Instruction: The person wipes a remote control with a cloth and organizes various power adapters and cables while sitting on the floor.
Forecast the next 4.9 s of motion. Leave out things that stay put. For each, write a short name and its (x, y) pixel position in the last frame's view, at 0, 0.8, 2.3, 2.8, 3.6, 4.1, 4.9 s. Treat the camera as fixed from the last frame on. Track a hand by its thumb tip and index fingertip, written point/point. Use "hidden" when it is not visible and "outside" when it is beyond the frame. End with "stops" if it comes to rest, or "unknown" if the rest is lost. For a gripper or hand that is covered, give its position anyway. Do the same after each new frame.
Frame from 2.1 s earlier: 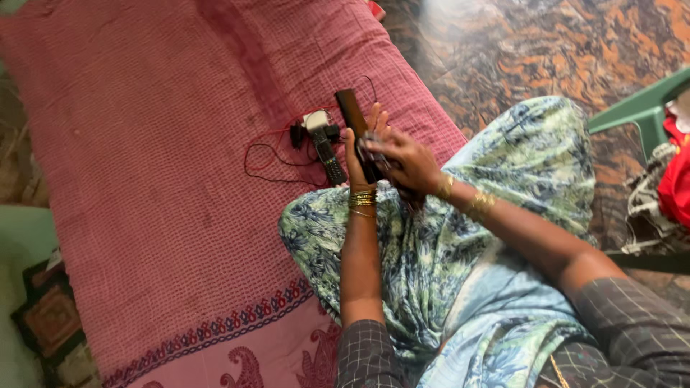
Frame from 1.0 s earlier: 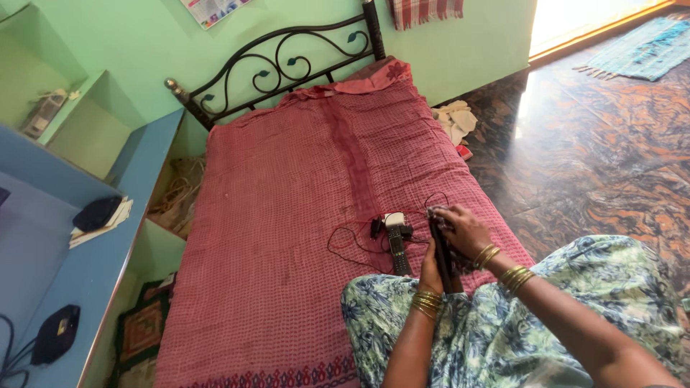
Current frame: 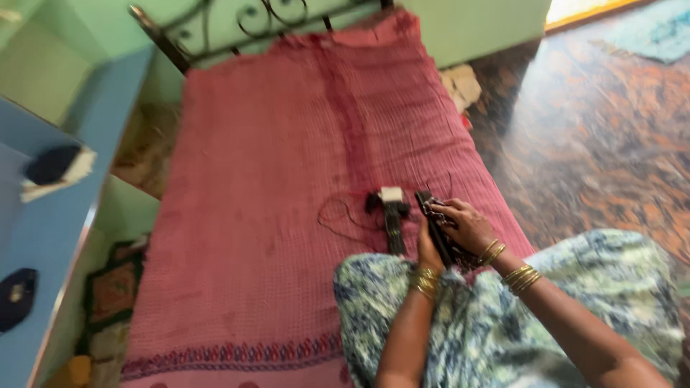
long black remote control: (434, 230) (436, 218) (419, 207) (429, 232) (428, 209) (429, 224) (458, 213)
dark maroon checked cloth: (453, 240) (451, 218) (458, 258) (446, 234) (447, 246) (451, 256) (488, 228)
left hand: (421, 214)/(440, 205) (423, 208)/(441, 202) (403, 196)/(421, 183) (417, 211)/(433, 203) (416, 205)/(442, 197) (420, 212)/(441, 201) (451, 198)/(454, 185)
right hand: (441, 224)/(432, 203) (439, 194)/(433, 176) (449, 251)/(442, 228) (431, 211)/(421, 192) (435, 238)/(423, 218) (432, 226)/(428, 210) (478, 210)/(475, 185)

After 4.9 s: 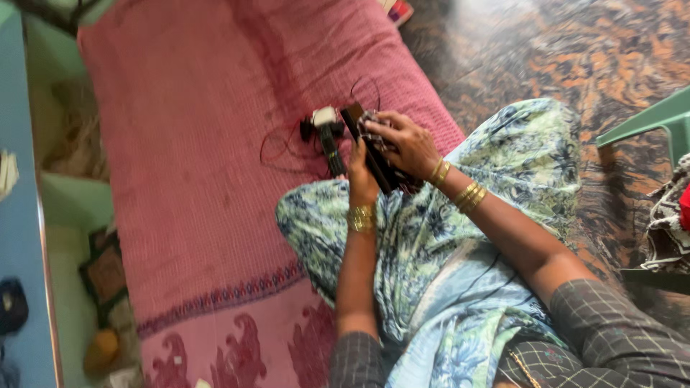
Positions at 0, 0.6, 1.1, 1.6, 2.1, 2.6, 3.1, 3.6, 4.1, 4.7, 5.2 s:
long black remote control: (370, 151) (417, 153) (364, 120) (414, 132) (384, 125) (409, 127) (352, 143) (389, 148) (367, 154) (328, 158) (372, 167)
dark maroon checked cloth: (392, 164) (434, 143) (402, 172) (427, 157) (403, 185) (423, 137) (390, 182) (415, 163) (387, 167) (376, 196) (381, 154)
left hand: (357, 138)/(363, 121) (424, 146)/(414, 132) (374, 120)/(354, 101) (416, 136)/(402, 111) (388, 126)/(368, 106) (412, 140)/(398, 112) (352, 140)/(344, 128) (384, 143)/(372, 129) (350, 141)/(345, 121) (311, 152)/(301, 134) (355, 160)/(357, 136)
right hand: (381, 147)/(370, 122) (420, 123)/(422, 104) (392, 148)/(387, 137) (420, 122)/(410, 118) (392, 151)/(387, 149) (420, 106)/(411, 105) (378, 168)/(369, 158) (408, 137)/(403, 134) (372, 160)/(360, 140) (379, 204)/(358, 188) (365, 133)/(347, 115)

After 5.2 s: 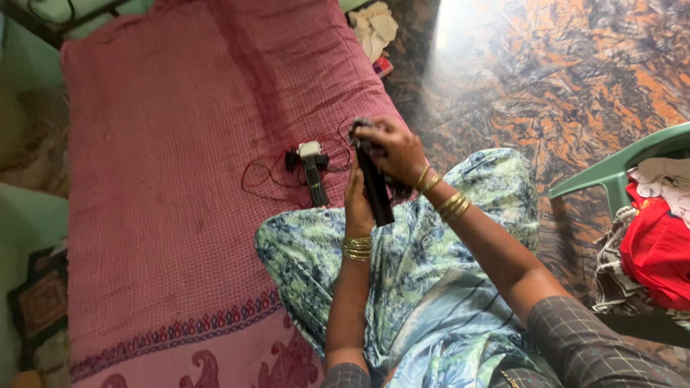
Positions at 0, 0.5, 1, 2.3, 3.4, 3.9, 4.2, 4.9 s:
long black remote control: (373, 182) (368, 179) (354, 165) (333, 169) (371, 166) (360, 167) (363, 172) (378, 176)
dark maroon checked cloth: (385, 168) (387, 205) (383, 205) (384, 215) (391, 184) (387, 197) (391, 202) (399, 189)
left hand: (359, 173)/(361, 153) (353, 174)/(365, 158) (342, 163)/(341, 144) (324, 160)/(312, 147) (369, 168)/(358, 151) (368, 169)/(362, 158) (354, 166)/(370, 164) (375, 171)/(385, 169)
right hand: (372, 149)/(358, 130) (377, 193)/(363, 181) (370, 197)/(358, 180) (371, 196)/(367, 187) (380, 171)/(379, 153) (376, 181)/(370, 167) (374, 189)/(367, 173) (390, 169)/(385, 147)

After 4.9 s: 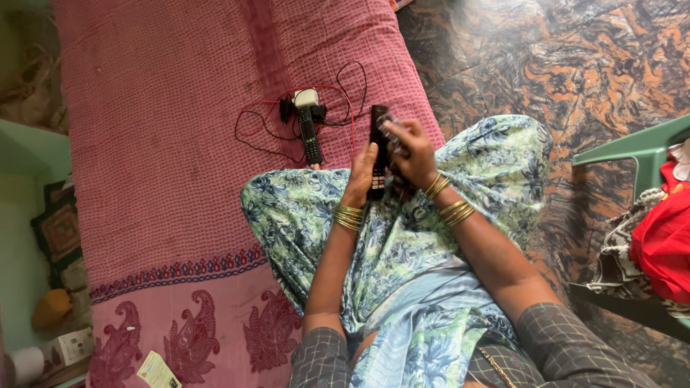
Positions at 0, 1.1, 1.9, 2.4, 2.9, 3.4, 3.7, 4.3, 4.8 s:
long black remote control: (378, 152) (376, 139) (352, 118) (344, 119) (335, 111) (326, 111) (336, 120) (334, 119) (311, 128)
dark maroon checked cloth: (399, 170) (415, 162) (371, 151) (353, 155) (352, 98) (364, 158) (336, 114) (347, 135) (348, 172)
left hand: (375, 146)/(387, 144) (391, 142)/(389, 127) (331, 102)/(358, 105) (325, 115)/(344, 103) (318, 108)/(333, 98) (311, 113)/(325, 91) (320, 116)/(334, 106) (319, 113)/(338, 98) (288, 129)/(306, 104)
right hand: (391, 147)/(387, 123) (406, 137)/(407, 106) (351, 133)/(333, 121) (344, 147)/(321, 133) (328, 90)/(309, 75) (350, 154)/(327, 138) (317, 101)/(298, 85) (327, 126)/(310, 106) (340, 176)/(316, 157)

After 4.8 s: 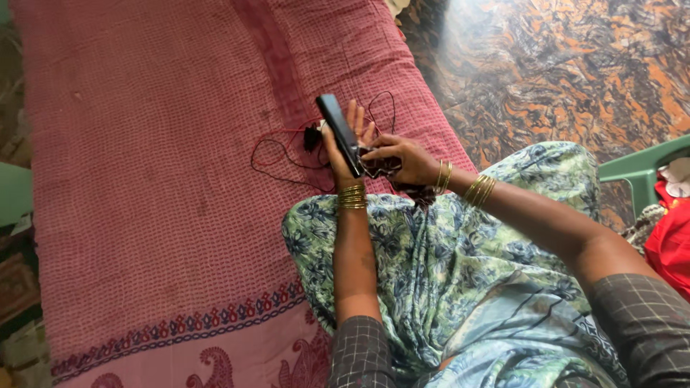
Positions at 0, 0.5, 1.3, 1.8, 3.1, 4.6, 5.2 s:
long black remote control: (342, 135) (364, 141) (368, 141) (367, 126) (384, 163) (423, 101) (441, 121)
dark maroon checked cloth: (395, 176) (385, 137) (383, 127) (404, 173) (421, 160) (438, 164) (451, 150)
left hand: (318, 135)/(337, 110) (346, 124)/(364, 112) (348, 128)/(362, 116) (350, 123)/(378, 113) (368, 149)/(383, 140) (431, 95)/(412, 78) (450, 128)/(430, 104)
right hand: (382, 181)/(362, 160) (366, 122)/(348, 106) (368, 121)/(351, 98) (394, 180)/(378, 165) (399, 143)/(392, 126) (435, 134)/(428, 119) (452, 115)/(447, 102)

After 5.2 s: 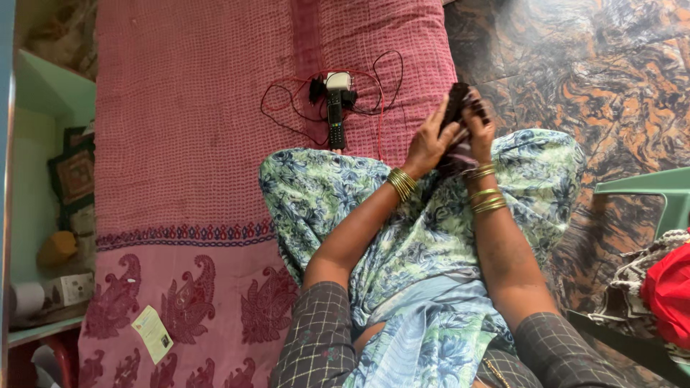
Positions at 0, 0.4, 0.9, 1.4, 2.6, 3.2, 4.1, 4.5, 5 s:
long black remote control: (451, 116) (426, 95) (421, 148) (416, 153) (381, 126) stops
dark maroon checked cloth: (460, 149) (432, 164) (414, 177) (479, 136) (457, 159) (399, 121) (381, 137) (425, 169) (457, 146)
smaller rounded black remote control: (335, 121) (335, 121) (335, 121) (335, 121) (337, 129) (378, 111) (367, 110) (352, 106) (353, 107)
left hand: (455, 126)/(442, 96) (431, 102)/(420, 78) (414, 114)/(410, 105) (406, 165)/(404, 144) (346, 117)/(350, 115) (369, 112)/(378, 107) (357, 113)/(370, 103) (360, 114)/(354, 106) (366, 125)/(359, 109)
right hand: (468, 111)/(469, 96) (432, 131)/(425, 128) (402, 146)/(396, 145) (492, 111)/(482, 100) (463, 131)/(455, 124) (394, 99)/(382, 76) (361, 115)/(357, 101) (416, 147)/(405, 132) (461, 124)/(460, 121)

